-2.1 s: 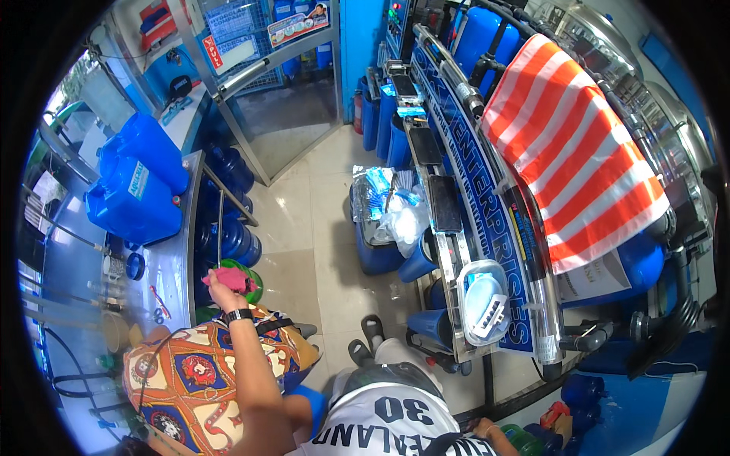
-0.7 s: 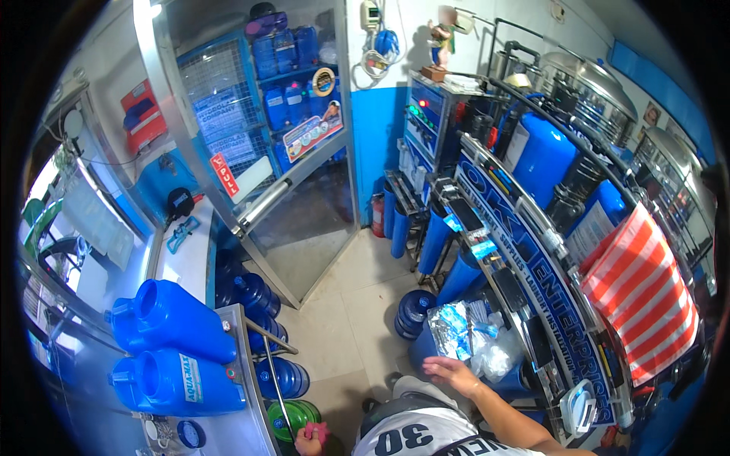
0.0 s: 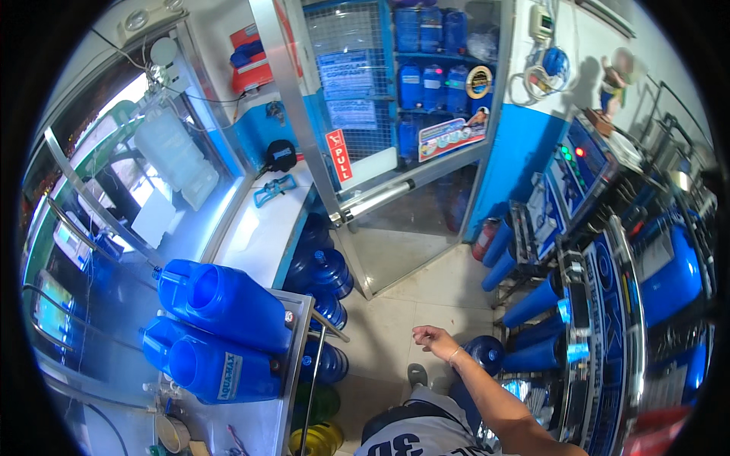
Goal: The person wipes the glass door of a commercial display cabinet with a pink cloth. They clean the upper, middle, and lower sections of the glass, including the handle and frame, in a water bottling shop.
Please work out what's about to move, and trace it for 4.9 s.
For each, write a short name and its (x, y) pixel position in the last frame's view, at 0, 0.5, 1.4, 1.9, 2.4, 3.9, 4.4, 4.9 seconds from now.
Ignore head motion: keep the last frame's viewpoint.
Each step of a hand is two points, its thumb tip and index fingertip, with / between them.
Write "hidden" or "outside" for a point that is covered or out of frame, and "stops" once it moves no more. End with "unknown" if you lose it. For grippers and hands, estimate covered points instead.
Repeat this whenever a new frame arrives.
metal-framed glass door: (408, 182) (408, 182) (407, 168) (396, 136) stops
left hand: (333, 430)/(336, 428) (350, 387)/(351, 386) (358, 352)/(360, 356) (379, 332)/(376, 339) (348, 312)/(343, 316) (363, 386)/(363, 390) (358, 345)/(355, 348) (371, 341)/(368, 346)
right hand: (415, 337)/(413, 332) (374, 227)/(381, 228) (353, 195)/(352, 202) (432, 250)/(436, 248) (423, 232)/(424, 232) (445, 278)/(448, 275) (428, 257)/(429, 255) (441, 245)/(443, 243)

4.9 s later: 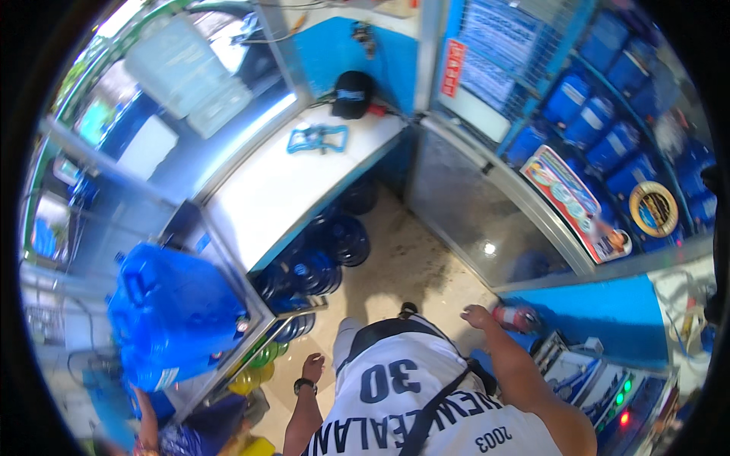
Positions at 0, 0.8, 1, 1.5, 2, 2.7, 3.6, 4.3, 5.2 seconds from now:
light blue plastic frame holder: (317, 139) (317, 139) (317, 139) (317, 139) (320, 141) (331, 63) (370, 41) (363, 43) (363, 43)
left hand: (323, 357)/(320, 354) (334, 359)/(328, 358) (339, 364)/(335, 363) (346, 171)/(340, 163) (341, 140)/(340, 141) (362, 36)/(354, 37) (372, 26)/(365, 29) (378, 175)/(380, 174) (306, 252)/(296, 252)
right hand: (458, 314)/(463, 309) (456, 301)/(459, 296) (451, 294)/(454, 289) (496, 322)/(498, 320) (472, 312)/(476, 307) (470, 262)/(475, 259) (474, 317)/(475, 312) (387, 177)/(381, 162) (485, 262)/(486, 263)

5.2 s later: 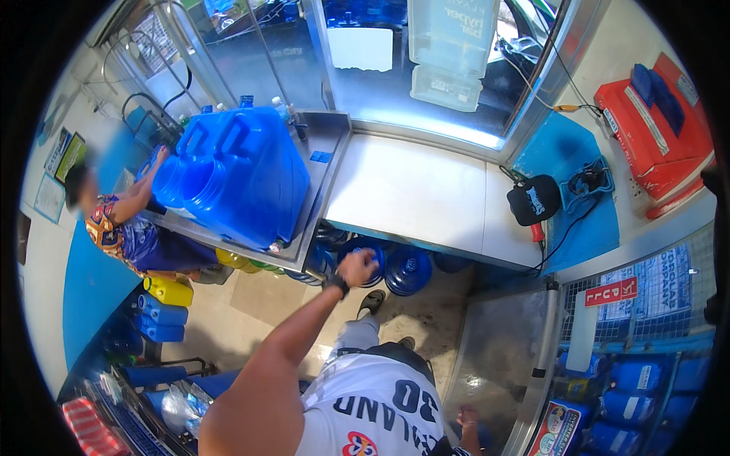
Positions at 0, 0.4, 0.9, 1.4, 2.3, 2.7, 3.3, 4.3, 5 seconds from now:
pink cloth: hidden hidden hidden hidden hidden (166, 247) (166, 247) (166, 247) (186, 223)
small blue printed seal packet: (321, 156) (321, 155) (325, 152) (435, 248) (302, 337) (229, 370) (212, 413) (186, 371) hidden
left hand: (376, 262)/(371, 252) (329, 163)/(325, 158) (329, 154)/(326, 155) (421, 241)/(425, 254) (317, 327)/(318, 322) (243, 367)/(243, 365) (221, 410)/(222, 412) (199, 364)/(191, 364) (207, 213)/(203, 212)
right hand: (459, 404)/(458, 404) (440, 420)/(443, 419) (432, 393)/(438, 392) (439, 264)/(448, 248) (325, 314)/(322, 308) (298, 319)/(297, 311) (285, 315)/(283, 307) (318, 319)/(319, 309) (418, 434)/(429, 431)

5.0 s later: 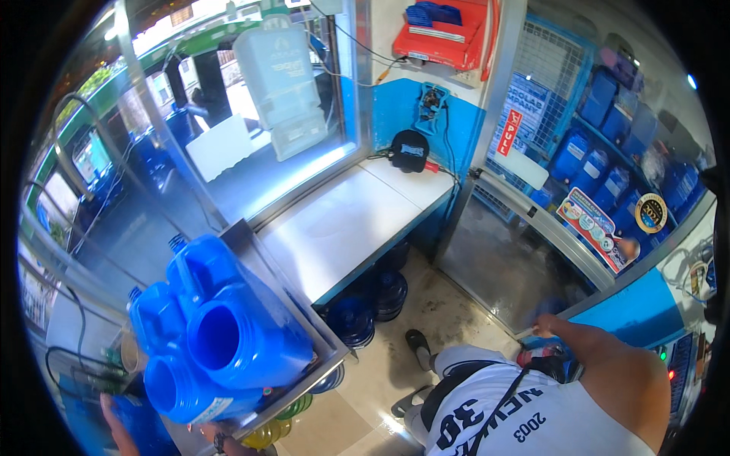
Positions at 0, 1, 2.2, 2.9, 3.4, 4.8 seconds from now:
pink cloth: (210, 432) (421, 335) (536, 277) (566, 274) (560, 293) (575, 265)
left hand: (210, 413)/(205, 417) (371, 348)/(370, 339) (467, 299)/(467, 297) (499, 273)/(495, 291) (511, 281)/(505, 295) (528, 312)/(521, 307)
right hand: (531, 337)/(532, 328) (405, 341)/(403, 336) (525, 288)/(517, 282) (542, 284)/(531, 284) (530, 312)/(527, 309) (562, 264)/(558, 256)

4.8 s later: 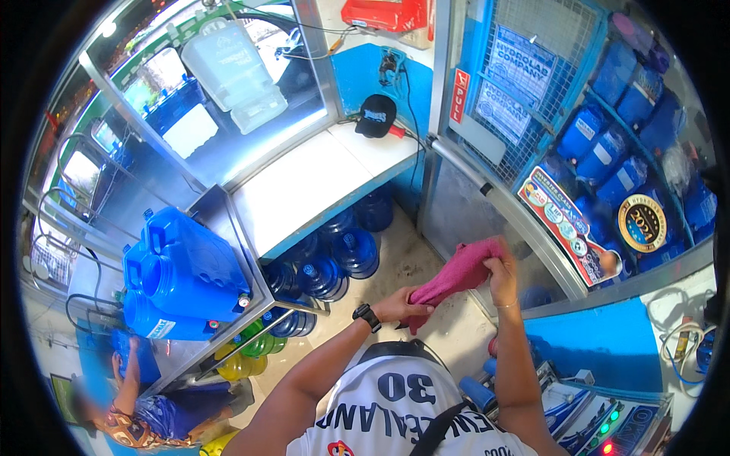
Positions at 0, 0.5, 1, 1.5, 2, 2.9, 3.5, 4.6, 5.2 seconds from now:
pink cloth: (459, 274) (425, 287) (441, 323) (449, 300) (405, 284) (422, 344) hidden hidden (421, 211)
left hand: (432, 307)/(436, 298) (435, 298)/(442, 295) (457, 328)/(461, 326) (444, 302)/(446, 293) (399, 296)/(400, 292) (415, 355)/(412, 348) (417, 303)/(417, 294) (412, 175)/(415, 169) (407, 199)/(426, 188)
right hand: (486, 263)/(483, 253) (449, 328)/(439, 307) (451, 316)/(447, 301) (449, 307)/(454, 300) (405, 301)/(411, 267) (421, 352)/(429, 332) (423, 293)/(429, 283) (401, 187)/(405, 189) (412, 216)/(426, 217)

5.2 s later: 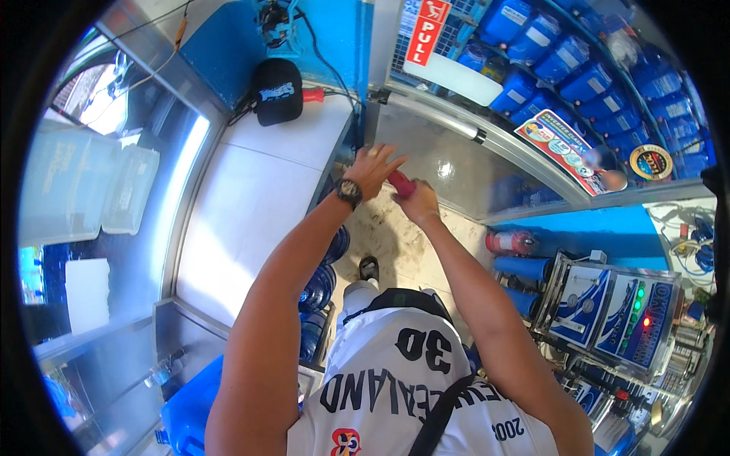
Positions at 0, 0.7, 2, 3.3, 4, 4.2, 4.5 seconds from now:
pink cloth: (400, 182) (477, 282) (521, 301) (477, 147) (501, 164) (567, 210) (530, 188)
left hand: (381, 180)/(399, 157) (475, 275)/(475, 270) (516, 294)/(514, 293) (410, 157)/(405, 151) (432, 133)/(426, 119) stops
right hand: (395, 195)/(409, 186) (471, 291)/(486, 276) (543, 309)/(537, 301) (492, 138)/(479, 148) (518, 161)/(514, 176) (570, 200)/(570, 213) (537, 179)/(541, 192)

